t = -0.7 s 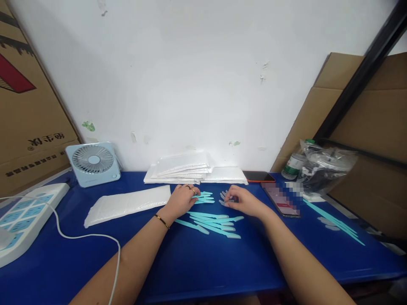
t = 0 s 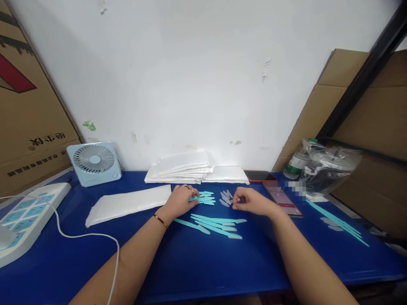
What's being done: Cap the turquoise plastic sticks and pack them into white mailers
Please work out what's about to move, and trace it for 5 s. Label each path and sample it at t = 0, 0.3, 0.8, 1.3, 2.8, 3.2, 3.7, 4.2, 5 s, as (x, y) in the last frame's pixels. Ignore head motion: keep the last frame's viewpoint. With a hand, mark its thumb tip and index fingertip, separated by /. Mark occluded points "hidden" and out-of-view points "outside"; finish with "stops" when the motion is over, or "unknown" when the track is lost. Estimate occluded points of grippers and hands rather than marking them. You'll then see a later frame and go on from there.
bunch of turquoise plastic sticks: (211, 223) (211, 223) (211, 223) (211, 223) (211, 223) (211, 223) (211, 223) (211, 223) (205, 212)
turquoise plastic stick: (192, 225) (192, 225) (192, 225) (192, 225) (192, 225) (192, 225) (197, 225) (202, 212) hidden
left hand: (198, 201)/(198, 197) (206, 197)/(207, 198) (200, 199)/(200, 195) (209, 209)/(205, 210) (210, 218)/(207, 220) (206, 203)/(199, 209) (194, 227)/(193, 226) (201, 211)/(199, 209) (224, 243)/(217, 207)
right hand: (234, 209)/(235, 206) (234, 218)/(234, 215) (228, 204)/(230, 201) (225, 209)/(225, 209) (229, 229)/(228, 225) (227, 204)/(228, 205) (219, 215)/(219, 214) (228, 199)/(226, 196) (224, 197)/(217, 188)

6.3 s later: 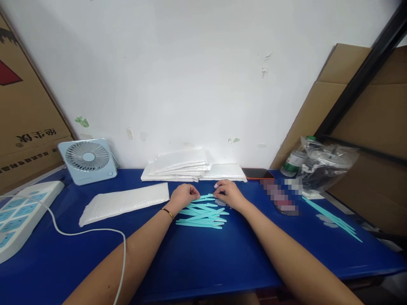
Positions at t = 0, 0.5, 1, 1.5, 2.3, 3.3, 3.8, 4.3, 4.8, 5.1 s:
left hand: (199, 197)/(198, 198) (200, 200)/(198, 201) (200, 201)/(198, 201) (200, 198)/(198, 198) (200, 209)/(198, 210) (198, 209)/(198, 209) (196, 201)/(194, 205) (198, 202)/(198, 204) (205, 215)/(199, 213) (200, 207)/(199, 209)
right hand: (214, 195)/(213, 196) (221, 201)/(221, 202) (219, 194)/(220, 194) (217, 198)/(213, 197) (222, 204)/(220, 206) (231, 202)/(228, 202) (228, 202)/(226, 201) (221, 199)/(218, 199) (237, 209)/(235, 205) (227, 205)/(224, 206)

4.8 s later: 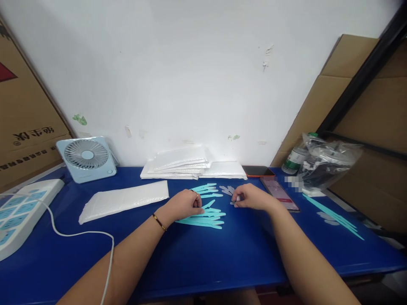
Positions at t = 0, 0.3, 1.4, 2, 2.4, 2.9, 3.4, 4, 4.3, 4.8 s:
left hand: (205, 213)/(199, 210) (200, 205)/(198, 207) (201, 207)/(200, 209) (199, 207)/(199, 209) (199, 207)/(200, 209) (197, 196)/(198, 197) (200, 209)/(198, 210) (199, 208)/(198, 208) (201, 206)/(199, 206) (202, 211)/(200, 208)
right hand: (237, 206)/(235, 203) (227, 203)/(224, 203) (239, 201)/(237, 201) (236, 205)/(233, 203) (220, 205)/(220, 205) (235, 190)/(232, 191) (234, 196)/(232, 199) (231, 210)/(228, 206) (217, 206)/(215, 202) (239, 190)/(233, 186)

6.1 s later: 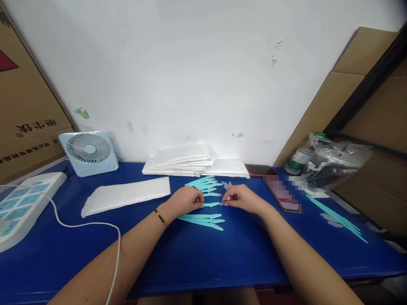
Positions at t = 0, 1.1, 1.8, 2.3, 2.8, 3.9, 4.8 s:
turquoise plastic stick: hidden (202, 221) (202, 221) (202, 221) (202, 221) (207, 205) (215, 206)
left hand: (204, 206)/(201, 206) (205, 209)/(201, 207) (204, 208)/(201, 207) (205, 208)/(203, 206) (208, 216)/(205, 213) (208, 207)/(203, 206) unknown
right hand: (226, 204)/(223, 203) (236, 186)/(228, 180) (238, 193)/(234, 193) (223, 204)/(220, 205) (231, 194)/(226, 193) (230, 193)/(226, 192) (228, 190)/(227, 190)

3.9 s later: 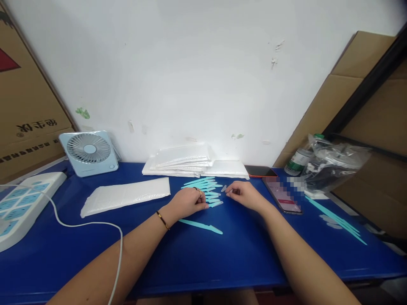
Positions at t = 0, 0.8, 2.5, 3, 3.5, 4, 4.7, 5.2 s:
bunch of turquoise plastic sticks: (203, 188) (203, 188) (203, 188) (203, 188) (203, 188) (203, 188) (203, 188) (213, 192)
turquoise plastic stick: (201, 225) (201, 225) (201, 225) (205, 206) (208, 202) (211, 198) hidden hidden
turquoise plastic stick: (207, 206) (215, 206) (215, 206) (215, 206) (215, 206) (215, 206) (215, 209) hidden
right hand: (230, 194)/(226, 193) (228, 191)/(227, 191) (246, 195)/(244, 191) (235, 207)/(233, 203) (230, 201)/(230, 197) (225, 200)/(225, 197) (225, 203)/(224, 201) (229, 204)/(226, 187)

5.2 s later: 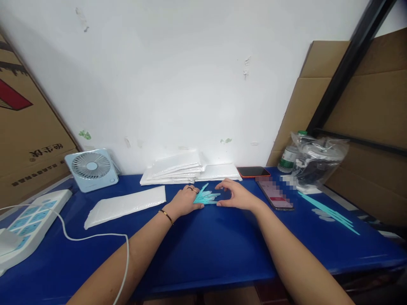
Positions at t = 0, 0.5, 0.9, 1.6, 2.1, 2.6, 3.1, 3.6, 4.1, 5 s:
white bubble mailer: (127, 205) (127, 205) (127, 205) (127, 205) (127, 205) (149, 193) (175, 178) (183, 196) (182, 202) (184, 216)
bunch of turquoise plastic sticks: (205, 197) (210, 201) (209, 201) (193, 197) (206, 191) (215, 187) (211, 190) (215, 193) (231, 149) (169, 173)
left hand: (204, 206)/(200, 192) (203, 207)/(205, 201) (204, 209)/(205, 203) (211, 194)/(209, 186) (217, 210)/(205, 170) unknown
right hand: (219, 206)/(216, 190) (214, 206)/(211, 196) (216, 199)/(211, 197) (194, 186)/(188, 172) (202, 185)/(199, 183) (209, 182)/(210, 183) (202, 189)/(208, 187) (209, 191)/(220, 193) (238, 130)/(232, 148) (177, 175)/(180, 171)

